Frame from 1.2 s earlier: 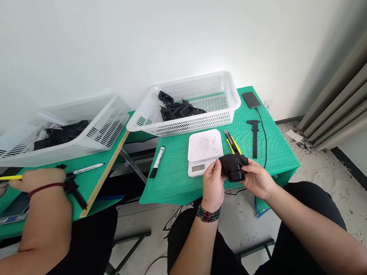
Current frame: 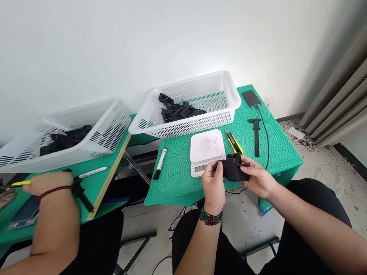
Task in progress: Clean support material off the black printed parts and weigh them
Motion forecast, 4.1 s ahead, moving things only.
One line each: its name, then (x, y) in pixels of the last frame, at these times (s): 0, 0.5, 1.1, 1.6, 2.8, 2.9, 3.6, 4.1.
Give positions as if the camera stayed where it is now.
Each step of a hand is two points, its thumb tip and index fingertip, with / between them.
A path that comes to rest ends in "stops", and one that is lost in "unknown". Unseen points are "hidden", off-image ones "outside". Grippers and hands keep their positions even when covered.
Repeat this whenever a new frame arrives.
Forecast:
black printed part: (235, 160) (238, 159) (232, 159) (233, 160) (216, 166) (215, 166) (244, 166) (245, 162)
black cloth strip: (233, 170) (242, 169) (233, 171) (234, 171) (228, 164) (228, 164) (246, 159) (250, 170)
left hand: (221, 162)/(222, 162) (234, 165)/(237, 164) (224, 161)/(228, 159) (224, 161)/(229, 160) (228, 169)/(222, 159) (227, 170)/(221, 159) (221, 170)/(235, 158) (253, 179)/(238, 154)
right hand: (240, 168)/(236, 157) (245, 158)/(242, 158) (239, 165)/(237, 169) (240, 164)/(237, 169) (242, 168)/(233, 171) (237, 177)/(231, 169) (252, 154)/(251, 154) (249, 152)/(250, 157)

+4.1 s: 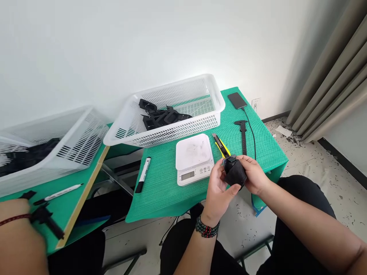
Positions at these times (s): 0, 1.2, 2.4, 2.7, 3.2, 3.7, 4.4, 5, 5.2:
black printed part: (232, 166) (232, 178) (239, 201) (240, 201) (234, 187) (227, 184) (232, 194) (225, 181) (221, 183)
black cloth strip: (237, 174) (232, 177) (231, 194) (232, 194) (229, 180) (224, 173) (226, 182) (220, 169) (216, 171)
left hand: (239, 184)/(225, 158) (222, 173)/(225, 169) (225, 182)/(220, 187) (227, 179)/(222, 186) (220, 170)/(221, 173) (215, 172)/(217, 168) (220, 171)/(223, 172) (215, 172)/(212, 162) (212, 170)/(213, 164)
right hand: (235, 156)/(237, 160) (231, 160)/(233, 170) (223, 176)/(230, 189) (224, 174)/(229, 187) (229, 164)/(228, 174) (227, 163)/(226, 171) (224, 167)/(225, 182) (227, 166)/(223, 166) (223, 168)/(220, 169)

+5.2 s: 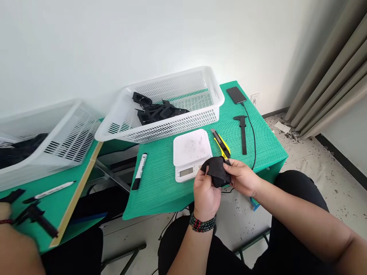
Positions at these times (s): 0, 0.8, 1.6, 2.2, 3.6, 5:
black printed part: (221, 179) (228, 181) (228, 183) (228, 183) (233, 175) (233, 168)
black cloth strip: (216, 167) (220, 168) (220, 172) (220, 171) (220, 165) (205, 164)
left hand: (212, 166)/(213, 160) (211, 168)/(219, 162) (212, 170)/(220, 167) (211, 168)/(220, 169) (206, 166)/(219, 170) (191, 168)/(198, 179)
right hand: (222, 164)/(220, 165) (224, 158)/(223, 169) (222, 162)/(224, 172) (222, 159)/(223, 172) (234, 148)/(226, 164) (232, 156)/(229, 158)

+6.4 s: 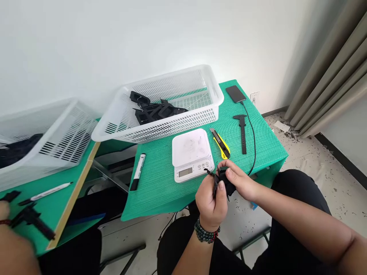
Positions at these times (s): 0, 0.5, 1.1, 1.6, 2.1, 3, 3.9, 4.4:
black cloth strip: (222, 183) (225, 188) (230, 187) (225, 187) (243, 190) (230, 190) (214, 191) (219, 191)
left hand: (222, 183)/(227, 185) (233, 215)/(229, 200) (230, 193)/(225, 160) (223, 190)/(211, 158) (248, 200)/(234, 166) (227, 190)/(209, 164) (200, 188)/(182, 161) (212, 197)/(198, 167)
right hand: (226, 169)/(219, 172) (220, 164)/(225, 178) (210, 193)/(217, 188) (210, 192)/(218, 192) (225, 162)/(219, 174) (214, 179)/(223, 186) (206, 195)/(216, 200) (215, 189)/(219, 196)

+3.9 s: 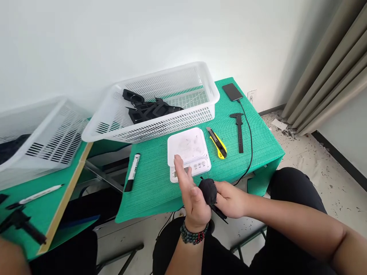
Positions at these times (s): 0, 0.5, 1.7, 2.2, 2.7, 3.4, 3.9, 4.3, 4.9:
black cloth strip: (209, 192) (214, 191) (219, 187) (240, 189) (235, 183) (211, 183) (208, 176) (218, 178) (196, 179)
left hand: (195, 189)/(176, 162) (207, 198)/(192, 167) (219, 200)/(199, 169) (249, 201)/(229, 175) (240, 191)/(224, 165) (194, 183)/(184, 155) (208, 187)/(191, 159) (229, 191)/(207, 168) (198, 186)/(173, 164)
right hand: (201, 196)/(212, 200) (210, 189)/(215, 196) (212, 176)/(220, 187) (218, 161)/(228, 176) unknown

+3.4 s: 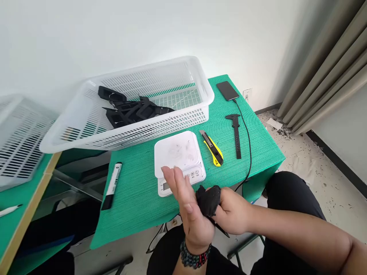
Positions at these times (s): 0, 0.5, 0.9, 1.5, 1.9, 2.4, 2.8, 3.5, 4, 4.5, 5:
black cloth strip: (209, 201) (205, 192) (217, 195) (191, 197) (189, 196) (222, 189) (224, 184) (186, 200) (196, 192) (221, 187) (193, 191)
left hand: (187, 205)/(175, 170) (206, 208)/(184, 175) (230, 208)/(203, 185) (194, 208)/(161, 183) (162, 211)/(133, 174) (234, 204)/(208, 178) (241, 200)/(220, 179) (180, 217)/(144, 186) (193, 211)/(166, 175) (234, 205)/(206, 176) (193, 208)/(165, 176)
right hand: (204, 208)/(212, 213) (200, 186)/(207, 196) (199, 165)/(208, 181) (183, 188)/(194, 199) (181, 202)/(180, 213) (201, 164)/(212, 179) (202, 158)/(207, 173) (182, 203)/(189, 208) (191, 189)/(198, 197) (200, 162)/(210, 176) (188, 189)/(195, 197)

